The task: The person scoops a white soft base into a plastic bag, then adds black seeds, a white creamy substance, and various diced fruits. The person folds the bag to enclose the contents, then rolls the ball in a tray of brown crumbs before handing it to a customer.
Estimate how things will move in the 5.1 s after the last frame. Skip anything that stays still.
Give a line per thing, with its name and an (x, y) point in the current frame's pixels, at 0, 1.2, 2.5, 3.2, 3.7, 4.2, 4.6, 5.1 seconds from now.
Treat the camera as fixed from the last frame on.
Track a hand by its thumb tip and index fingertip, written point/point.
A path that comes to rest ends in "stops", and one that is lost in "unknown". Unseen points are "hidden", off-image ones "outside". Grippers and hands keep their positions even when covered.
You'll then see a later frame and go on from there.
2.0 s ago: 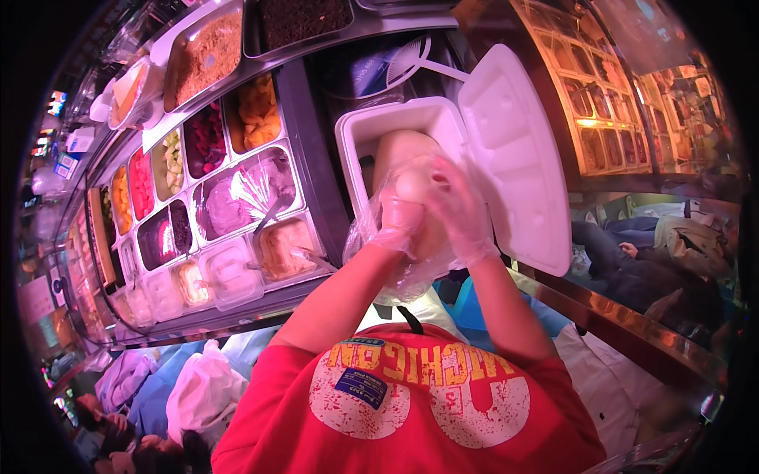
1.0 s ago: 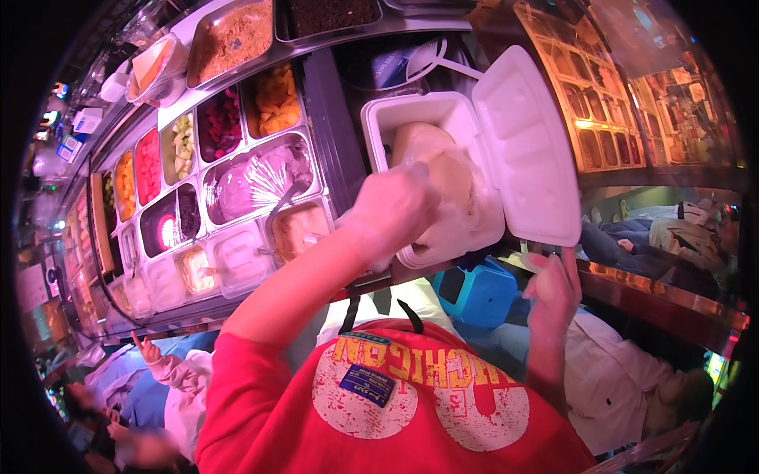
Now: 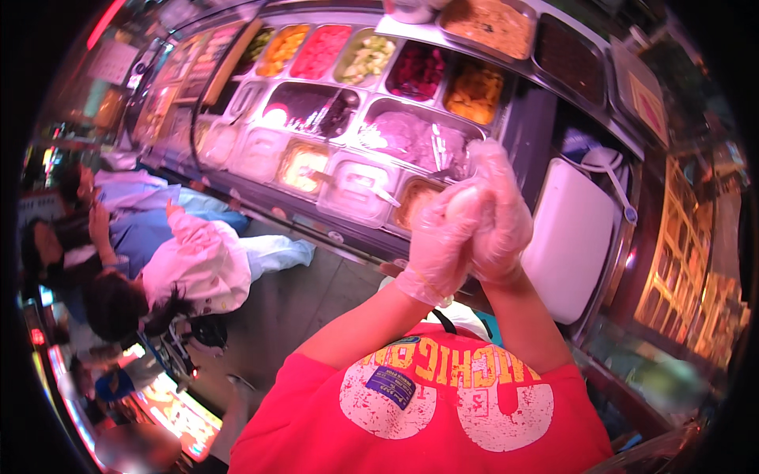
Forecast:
white dough base: (463, 203) hidden (375, 197) (420, 166) (457, 147) (433, 153) (424, 158) (389, 145)
green-handled metal spatula: (441, 174) hidden hidden hidden (484, 155) (476, 174) (467, 177) (431, 182)
left hand: (478, 201)/(484, 181) (339, 221)/(355, 187) (356, 174)/(381, 183) (402, 135)/(427, 149) (426, 111)/(469, 129) (413, 125)/(439, 132) (408, 143)/(424, 141) (376, 142)/(397, 128)
right hand: (482, 191)/(490, 163) (326, 209)/(315, 185) (484, 163)/(487, 169) (503, 130)/(509, 132) (523, 165)/(507, 145) (514, 194)/(493, 163) (500, 196)/(477, 162) (450, 209)/(426, 179)

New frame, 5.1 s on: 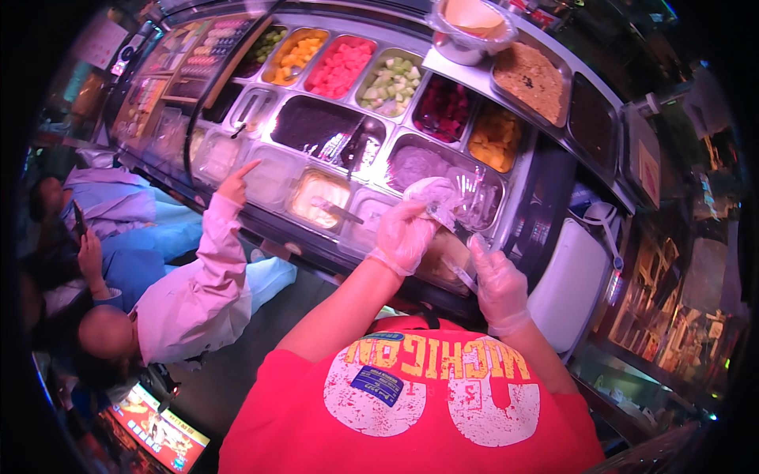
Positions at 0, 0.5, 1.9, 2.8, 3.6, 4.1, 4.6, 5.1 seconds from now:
white dough base: (432, 198) (382, 183) (384, 237) (413, 245) (465, 214) (403, 229) (334, 233) (330, 223)
green-handled metal spatula: (458, 231) (432, 231) (481, 214) (493, 226) (478, 244) (492, 225) (449, 172) hidden
dark-handled metal spatula: (355, 152) (355, 152) (355, 152) (355, 152) (355, 152) (355, 152) (366, 148) (370, 138)
left hand: (421, 195)/(438, 180) (321, 173)/(385, 160) (355, 218)/(384, 213) (381, 219)/(418, 224) (432, 175)/(475, 196) (366, 198)/(413, 208) (298, 219)/(336, 215) (301, 210)/(334, 206)
right hand: (486, 267)/(471, 241) (461, 257)/(452, 251) (511, 249)/(508, 233) (510, 227)/(515, 233) (486, 289)/(484, 258) (510, 227)/(511, 229) (369, 176)/(378, 173) (395, 145)/(390, 139)

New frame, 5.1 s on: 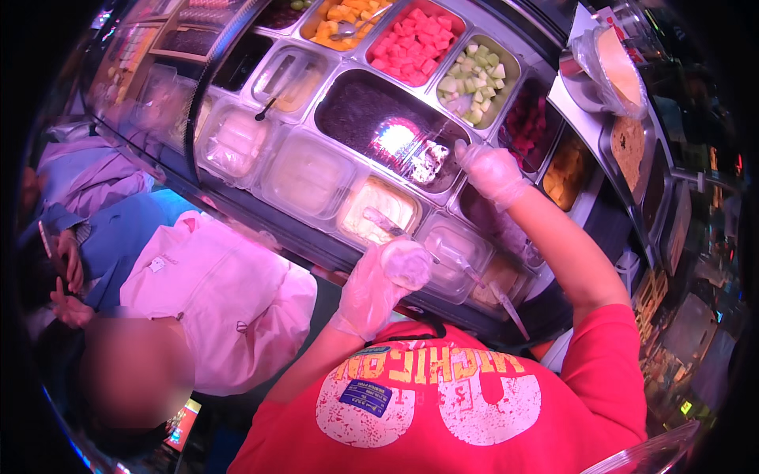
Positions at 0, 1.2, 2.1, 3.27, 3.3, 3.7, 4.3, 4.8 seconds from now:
white dough base: (406, 264) (409, 244) (415, 245) (376, 270) (376, 269) (397, 258) (404, 217) (433, 262)
dark-handled metal spatula: (455, 154) hidden (466, 311) (449, 161) (447, 159) (438, 160) (493, 179) (512, 320)
left hand: (369, 243)/(408, 239) (360, 223)/(412, 220) (444, 250)/(422, 217) (360, 257)/(376, 246) (367, 259)/(378, 245) (356, 244)/(386, 227) (359, 211)/(394, 189) (473, 276)/(397, 232)
right hand: (470, 159)/(465, 149) (458, 167)/(457, 164) (472, 293)/(466, 286) (469, 159)/(469, 159) (463, 155)/(464, 155) (447, 164)/(450, 160) (524, 194)/(516, 185) (518, 311)/(504, 313)

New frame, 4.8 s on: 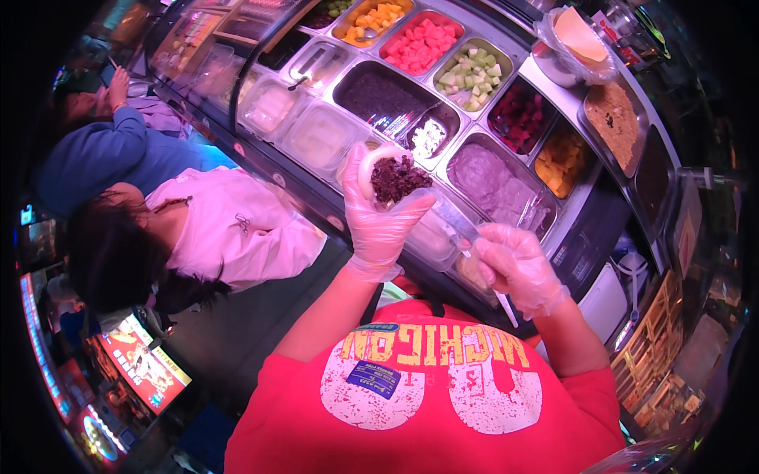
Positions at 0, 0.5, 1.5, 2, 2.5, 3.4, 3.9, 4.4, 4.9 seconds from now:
white dough base: (393, 177) (328, 202) (332, 227) (339, 229) (341, 200) (435, 207) (525, 298) (542, 341) (536, 346)
dark-handled metal spatula: (457, 222) (453, 249) (420, 154) (419, 146) stops
cream-coated metal spatula: (368, 170) (368, 170) (368, 170) (345, 178) (318, 182) (454, 270) (598, 420) outside outside
left hand: (432, 199)/(364, 147) (352, 202)/(323, 185) (343, 227)/(335, 210) (315, 211)/(338, 213) (301, 186)/(340, 179) (379, 142)/(453, 176) (543, 237)/(549, 273) (566, 299)/(556, 337) (565, 298)/(560, 335)
right hand: (480, 242)/(468, 248) (469, 267)/(463, 272) (422, 194)/(426, 190) (405, 198)/(408, 195) (417, 219)/(419, 215) (477, 263)/(469, 232) (514, 351)/(535, 335) (507, 413)/(526, 405) outside/(536, 473)

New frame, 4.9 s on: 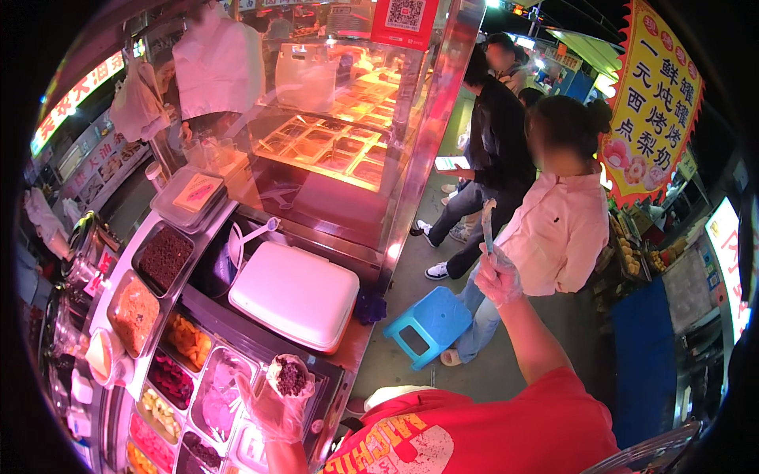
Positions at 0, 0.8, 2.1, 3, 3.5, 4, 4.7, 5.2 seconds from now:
white dough base: (291, 377) (271, 369) (267, 392) outside outside outside outside outside
cream-coated metal spatula: (489, 231) (493, 215) (377, 318) (243, 468) (260, 466) (247, 462) outside (217, 471)
left hand: (236, 374)/(272, 359) (223, 375)/(256, 355) (215, 400)/(242, 368) outside outside outside outside outside
right hand: (495, 256)/(479, 244) (492, 248)/(482, 242) (404, 338)/(388, 337) (244, 465)/(243, 460) (273, 465)/(270, 460) (257, 457)/(261, 458) (244, 456)/(225, 470) (230, 450)/(211, 466)

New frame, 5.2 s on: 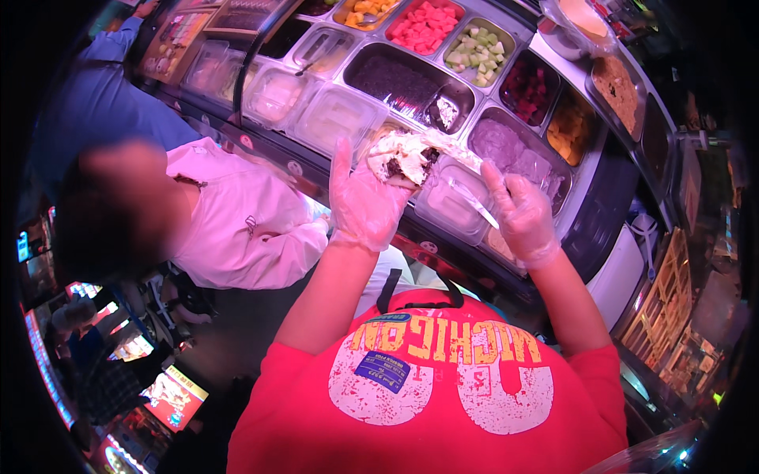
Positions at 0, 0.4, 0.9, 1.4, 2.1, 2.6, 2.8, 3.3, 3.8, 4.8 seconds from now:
white dough base: (400, 159) (391, 157) (401, 171) (405, 185) (392, 170) (375, 172) (345, 187) (343, 209) (352, 198) (395, 173)
cream-coated metal spatula: (459, 154) (435, 182) (462, 175) (450, 192) (434, 181) (407, 197) (429, 172) (413, 163) (431, 155) (441, 178)
left hand: (338, 137)/(398, 125) (318, 146)/(378, 127) (347, 150)/(396, 138) (353, 152)/(405, 148) (326, 156)/(389, 138) (302, 167)/(371, 145) (296, 183)/(342, 160) (291, 203)/(338, 185) (301, 182)/(347, 169) (344, 156)/(386, 138)
right hand: (502, 197)/(486, 163) (458, 226)/(449, 196) (480, 215)/(473, 182) (477, 213)/(464, 194) (466, 221)/(451, 195) (453, 231)/(437, 207) (456, 201)/(447, 187) (431, 166)/(428, 165) (471, 164)/(457, 151) (478, 219)/(460, 189)

